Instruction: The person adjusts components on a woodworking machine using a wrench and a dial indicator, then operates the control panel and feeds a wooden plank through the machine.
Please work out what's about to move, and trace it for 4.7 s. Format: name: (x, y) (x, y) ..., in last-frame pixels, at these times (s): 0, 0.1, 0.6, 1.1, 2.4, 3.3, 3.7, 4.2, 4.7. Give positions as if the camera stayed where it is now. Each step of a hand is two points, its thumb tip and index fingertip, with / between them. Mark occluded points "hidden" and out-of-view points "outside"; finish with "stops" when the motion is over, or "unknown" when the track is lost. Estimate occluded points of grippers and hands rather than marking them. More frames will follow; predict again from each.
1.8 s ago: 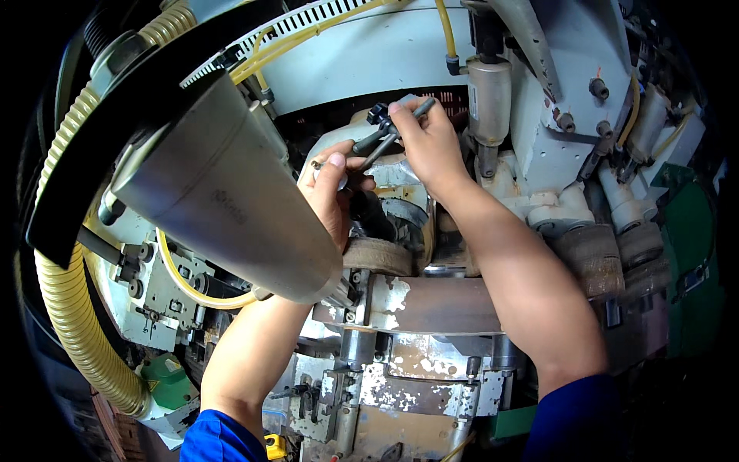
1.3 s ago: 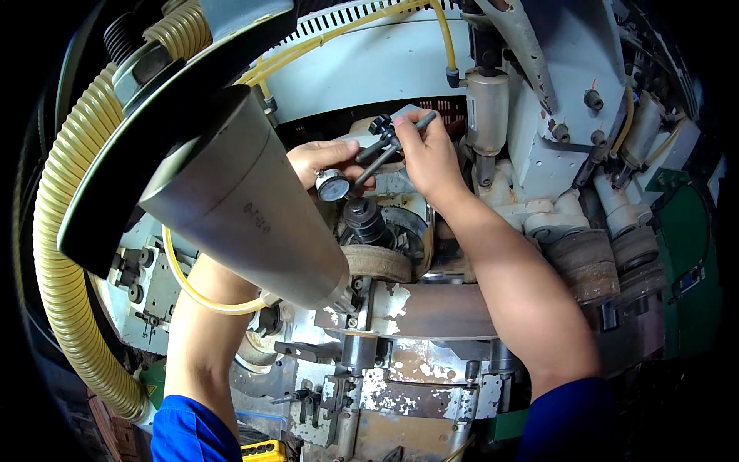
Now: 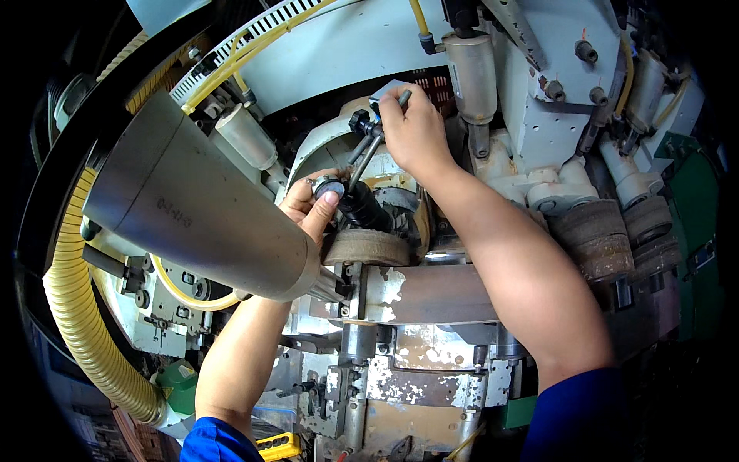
dial indicator on jointed rod stand: (329, 191) (325, 188) (323, 183) (325, 179) (330, 184) (330, 166) stops
left hand: (338, 194)/(337, 175) (328, 190)/(332, 175) (326, 177)/(330, 162) (326, 167)/(334, 152) (349, 185)/(319, 147) (342, 165)/(325, 136) (333, 163)/(322, 140) stops
right hand: (384, 96)/(390, 99) (383, 98)/(388, 98) (392, 99)/(397, 94) (402, 100)/(411, 102) (414, 94)/(420, 96) (413, 84)/(414, 87) (413, 90)/(416, 90) (412, 98)/(415, 94) (413, 107)/(420, 93)

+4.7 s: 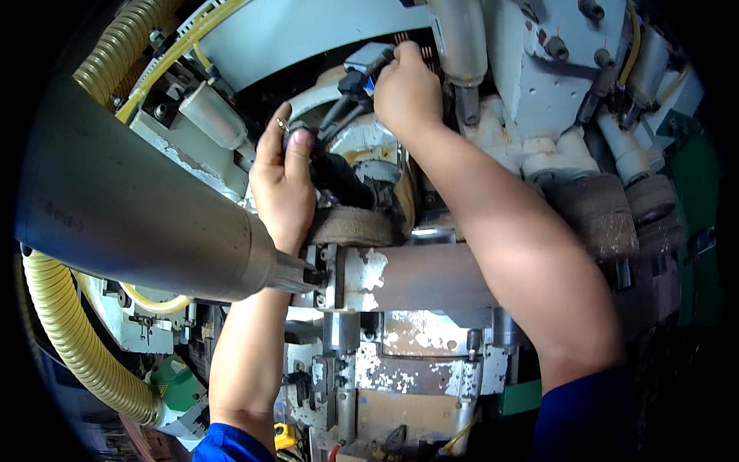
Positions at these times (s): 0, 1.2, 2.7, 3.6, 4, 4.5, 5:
left hand: (300, 129)/(288, 105) (336, 62)/(345, 80) (352, 50)/(346, 64) (344, 50)/(354, 64) (324, 68)/(333, 73) (298, 135)/(308, 125) (294, 122)/(305, 116)
right hand: (392, 66)/(400, 53) (388, 58)/(398, 55) (391, 55)/(401, 57) stops

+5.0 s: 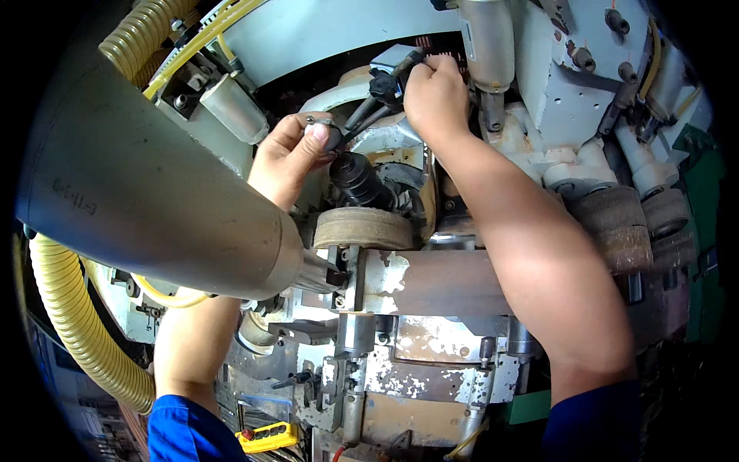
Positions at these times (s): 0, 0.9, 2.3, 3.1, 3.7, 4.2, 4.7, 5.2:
left hand: (318, 125)/(328, 120) (353, 129)/(345, 123) (351, 131)/(336, 122) (336, 126)/(334, 123) (301, 120)/(320, 116) (303, 120)/(324, 115) (301, 122)/(323, 117) (297, 119)/(322, 113)
right hand: (421, 63)/(426, 63) (394, 64)/(416, 56) (409, 60)/(428, 57) (357, 93)/(395, 73) (360, 90)/(376, 71) (360, 87)/(380, 70) (368, 93)/(388, 73) (369, 135)/(386, 103)

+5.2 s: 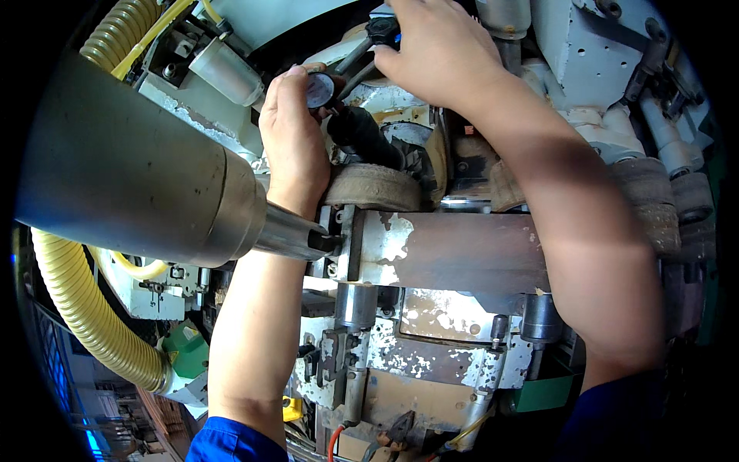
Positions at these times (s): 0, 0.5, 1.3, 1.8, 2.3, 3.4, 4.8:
left hand: (291, 72)/(320, 66) (291, 73)/(319, 67) (296, 77)/(322, 75) (296, 79)/(322, 74) (307, 76)/(325, 67) (303, 77)/(325, 68) (301, 72)/(332, 75)
right hand: (369, 82)/(388, 49) (362, 93)/(388, 70) (351, 102)/(379, 19) (400, 71)/(417, 3) (418, 45)/(421, 12) (426, 22)/(423, 35) (374, 46)/(403, 33)

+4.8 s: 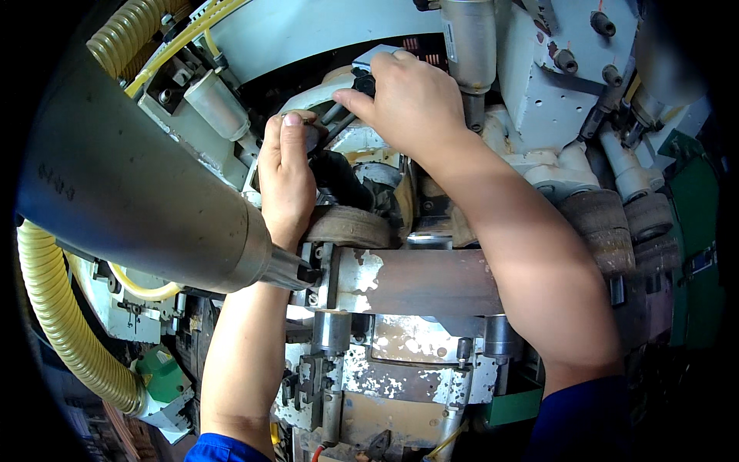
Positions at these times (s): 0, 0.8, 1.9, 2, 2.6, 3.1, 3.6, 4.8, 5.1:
dial indicator on jointed rod stand: (309, 137) (304, 137) (301, 138) (302, 138) (304, 135) (304, 135) (304, 134) (300, 142) (287, 142)
left hand: (289, 116)/(315, 119) (284, 115)/(312, 114) (273, 117)/(302, 108) (274, 115)/(300, 105) (284, 110)/(313, 109) (287, 107)/(317, 113) (285, 111)/(311, 112) (263, 160)/(279, 155) (266, 398)/(248, 365)
right hand: (354, 94)/(381, 82) (346, 95)/(377, 78) (351, 92)/(384, 92) (350, 89)/(382, 86) (346, 89)/(382, 98) (350, 89)/(376, 102) (347, 90)/(379, 103) (343, 97)/(378, 91) (323, 102)/(364, 84)

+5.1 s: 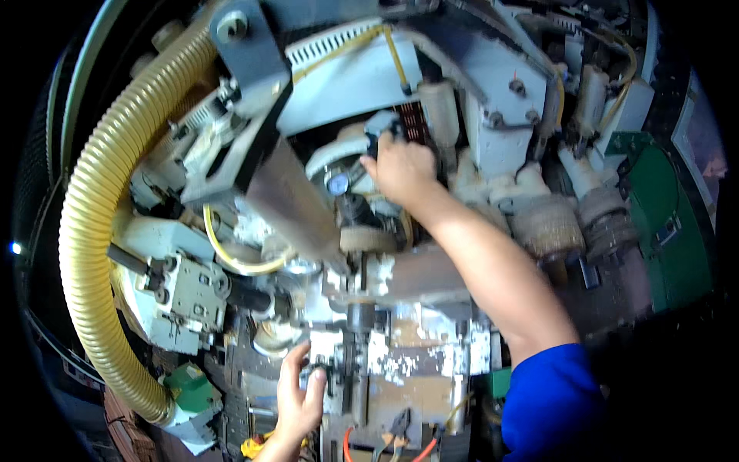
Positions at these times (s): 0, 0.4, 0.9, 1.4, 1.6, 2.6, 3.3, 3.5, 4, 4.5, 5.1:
pliers with green and orange handles: (394, 439) (394, 439) (403, 427) outside outside (448, 152) (444, 151) (444, 151) (443, 159) (434, 152) (430, 152)
left hand: (318, 368)/(305, 343) outside (393, 458)/(381, 440) outside (321, 387)/(305, 362) (323, 363)/(294, 337) (321, 365)/(292, 339) (322, 365)/(293, 339) (323, 365)/(293, 339) (324, 365)/(294, 339) (318, 367)/(292, 340)
right hand: (361, 155)/(387, 141) (435, 333)/(455, 322) outside/(436, 454) outside outside (448, 180)/(460, 164) (448, 177)/(454, 165) (447, 177)/(454, 166) (432, 168)/(434, 172) (455, 141)/(420, 159) (456, 145)/(420, 160)

